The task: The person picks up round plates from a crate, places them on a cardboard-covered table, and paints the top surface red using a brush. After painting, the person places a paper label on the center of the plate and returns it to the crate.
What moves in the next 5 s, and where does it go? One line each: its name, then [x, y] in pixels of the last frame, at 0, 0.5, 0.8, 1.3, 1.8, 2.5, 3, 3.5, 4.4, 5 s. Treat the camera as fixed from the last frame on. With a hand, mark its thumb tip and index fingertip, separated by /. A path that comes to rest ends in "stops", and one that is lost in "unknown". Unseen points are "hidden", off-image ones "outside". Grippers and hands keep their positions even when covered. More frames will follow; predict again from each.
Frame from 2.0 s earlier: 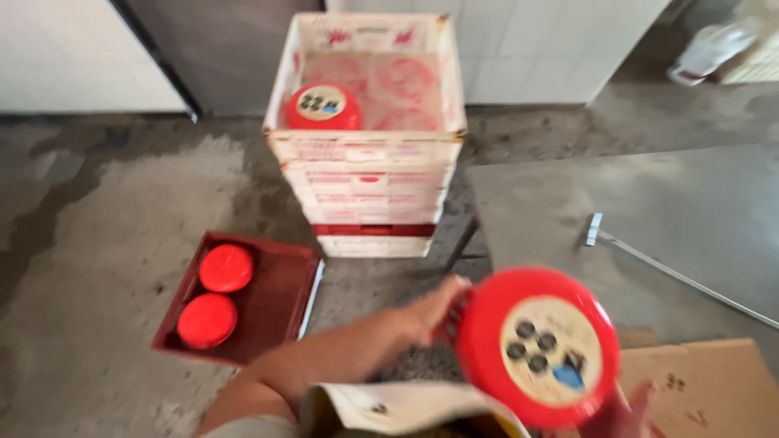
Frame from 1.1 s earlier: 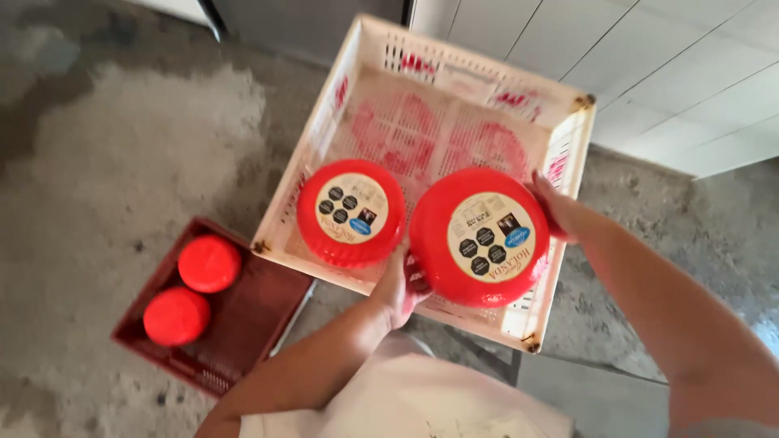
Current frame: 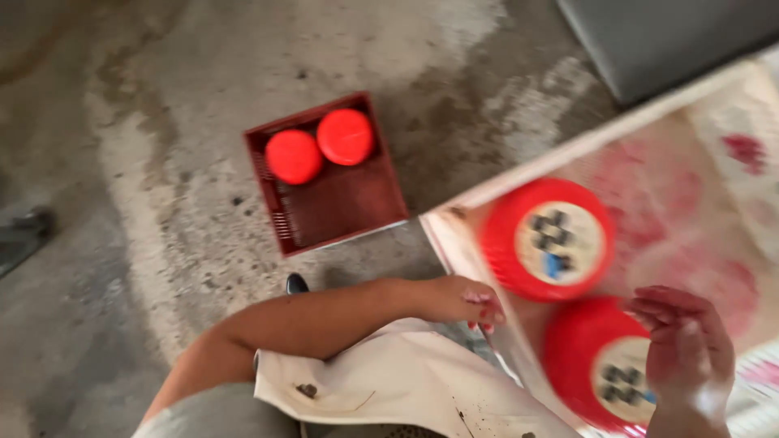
red-coated cheese wheel without label: [293, 157] [293, 157] [293, 157] [290, 150] [298, 193] [218, 248] outside outside outside outside
left hand: [499, 318]/[492, 320] [238, 217]/[242, 216] [240, 217]/[243, 213] [270, 168]/[276, 184] [267, 169]/[279, 192] [182, 236]/[214, 215] outside/[234, 435] outside outside outside
right hand: [683, 321]/[662, 294] [309, 254]/[318, 238] [306, 202]/[317, 199] [291, 128]/[309, 132] [313, 178]/[319, 193] [245, 300]/[265, 278] outside outside outside outside

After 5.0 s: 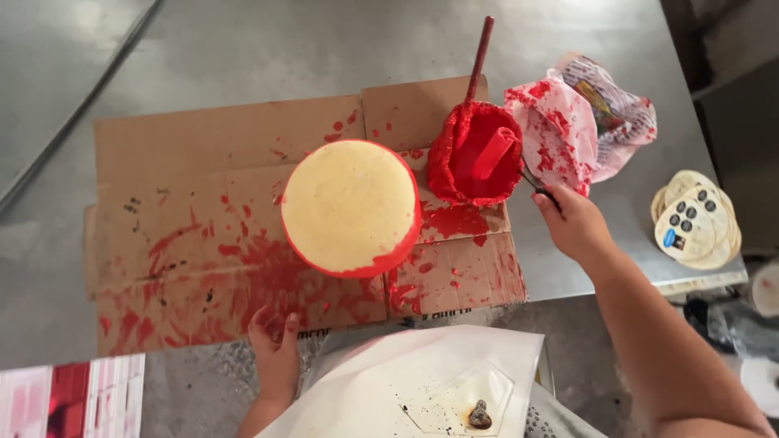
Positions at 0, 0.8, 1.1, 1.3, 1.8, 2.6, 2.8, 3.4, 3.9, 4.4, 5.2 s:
small paint roller with black handle: [514, 168] [512, 174] [500, 178] [505, 174] [379, 181] [385, 154] [434, 182] [438, 201] [429, 197] [427, 187] [430, 195]
left hand: [290, 318]/[268, 309] [295, 349]/[271, 340] [298, 348]/[275, 339] [297, 353]/[274, 344] [272, 350]/[250, 345] [256, 297]/[230, 277] [264, 290]/[240, 267] [309, 176]/[291, 166] [303, 174]/[288, 172] [304, 171]/[288, 168] [312, 169]/[293, 172]
right hand: [539, 197]/[540, 201] [543, 205]/[526, 205] [529, 207]/[525, 215] [531, 198]/[515, 205] [426, 213]/[419, 195] [425, 181]/[416, 169] [471, 217]/[463, 215] [466, 234]/[464, 231] [450, 227]/[443, 219] [452, 233]/[445, 219] [463, 229]/[456, 214]

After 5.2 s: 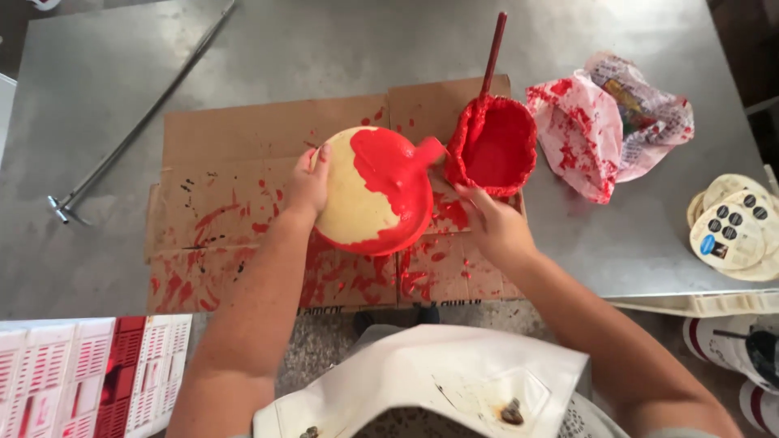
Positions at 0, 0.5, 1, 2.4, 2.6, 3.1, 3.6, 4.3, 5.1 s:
small paint roller with black handle: [432, 169] [445, 195] [443, 219] [422, 164] [442, 226] [435, 186] [389, 168] [398, 175] [435, 181]
left hand: [328, 144]/[315, 150] [328, 144]/[315, 151] [326, 187]/[308, 196] [290, 162]/[317, 174] [294, 166]/[322, 181] [291, 171]/[315, 185] [285, 175]/[311, 182] [288, 171]/[319, 186] [288, 182]/[314, 183]
right hand: [464, 206]/[458, 191] [475, 232]/[468, 234] [473, 260]/[467, 240] [444, 193]/[438, 189] [467, 262]/[460, 257] [458, 229]/[451, 227] [428, 198]/[409, 179] [435, 201]/[431, 192] [459, 223]/[451, 216]

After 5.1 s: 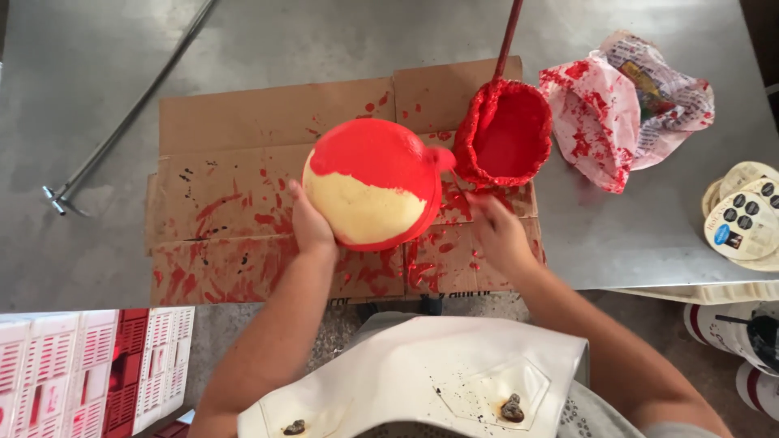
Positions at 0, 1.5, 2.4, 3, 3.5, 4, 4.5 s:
small paint roller with black handle: [448, 170] [406, 185] [461, 210] [464, 219] [478, 197] [444, 182] [416, 155]
left hand: [297, 175]/[323, 175] [301, 263]/[328, 260] [342, 230]/[352, 230] [358, 233]/[377, 232] [376, 268]/[386, 264] [342, 298]/[345, 291] [338, 277]/[344, 273]
right hand: [473, 214]/[465, 207] [457, 217]/[444, 211] [490, 244]/[486, 227] [496, 257]/[485, 250] [508, 226]/[492, 246] [471, 215]/[481, 242] [437, 177]/[451, 203]

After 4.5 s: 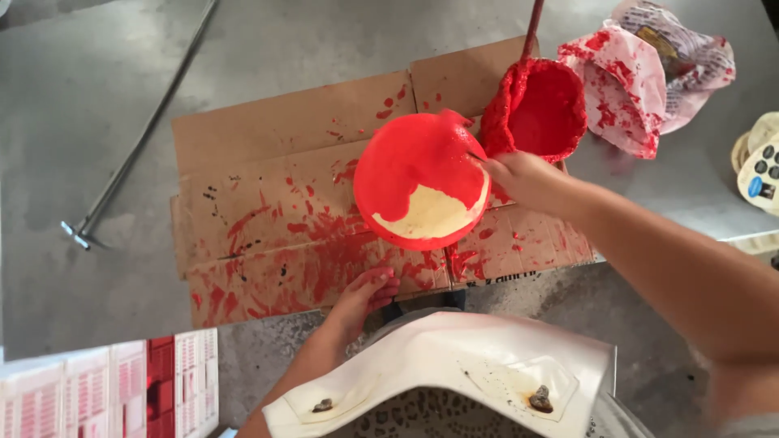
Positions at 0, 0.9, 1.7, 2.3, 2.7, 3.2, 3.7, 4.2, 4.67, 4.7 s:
small paint roller with black handle: [460, 144] [501, 160] [493, 235] [478, 154] [462, 188] [492, 182] [510, 200] [513, 215] [504, 175] [508, 189]
left hand: [385, 276]/[388, 271] [322, 165]/[351, 176] [338, 128]/[380, 153] [329, 224]/[377, 219] [332, 221]/[378, 220] [334, 222]/[380, 228] [327, 235]/[375, 235] [301, 262]/[347, 261] [324, 263]/[361, 269] [324, 265]/[360, 271]
right hand: [485, 163]/[500, 188] [514, 191]/[511, 215] [504, 261]/[503, 290] [512, 179]/[516, 195] [494, 209]/[500, 221] [532, 191]/[535, 195] [549, 220]/[551, 218] [533, 242]/[536, 276] [516, 208]/[515, 244] [519, 223]/[517, 260]

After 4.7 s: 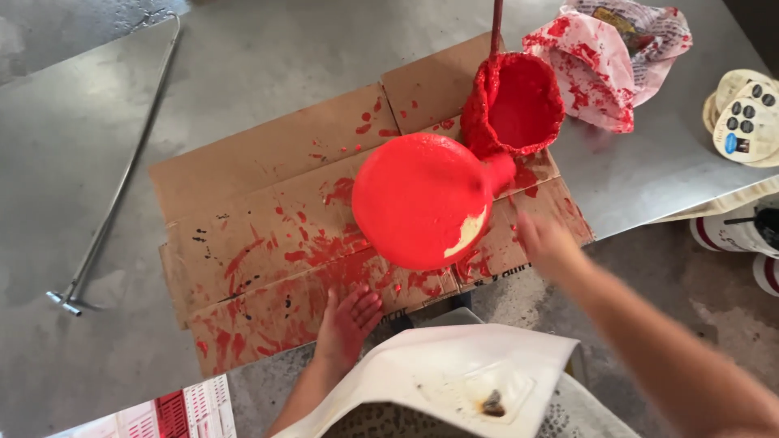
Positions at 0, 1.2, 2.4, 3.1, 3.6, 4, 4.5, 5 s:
small paint roller with black handle: [502, 184] [485, 267] [392, 262] [523, 243] [460, 267] [447, 249] [456, 249] [531, 215]
left hand: [331, 291]/[368, 290] [319, 322]/[343, 319] [356, 334]/[377, 326] [397, 337]/[413, 326] [417, 333]/[432, 322] [424, 331]/[439, 321] [425, 332]/[440, 322] [415, 342]/[430, 331]
right hand: [518, 215]/[524, 252] [490, 294]/[480, 330] [427, 283]/[423, 300] [557, 278]/[551, 273] [501, 265]/[514, 258] [479, 252]/[494, 259] [509, 244]/[527, 242] [576, 203]/[598, 199]

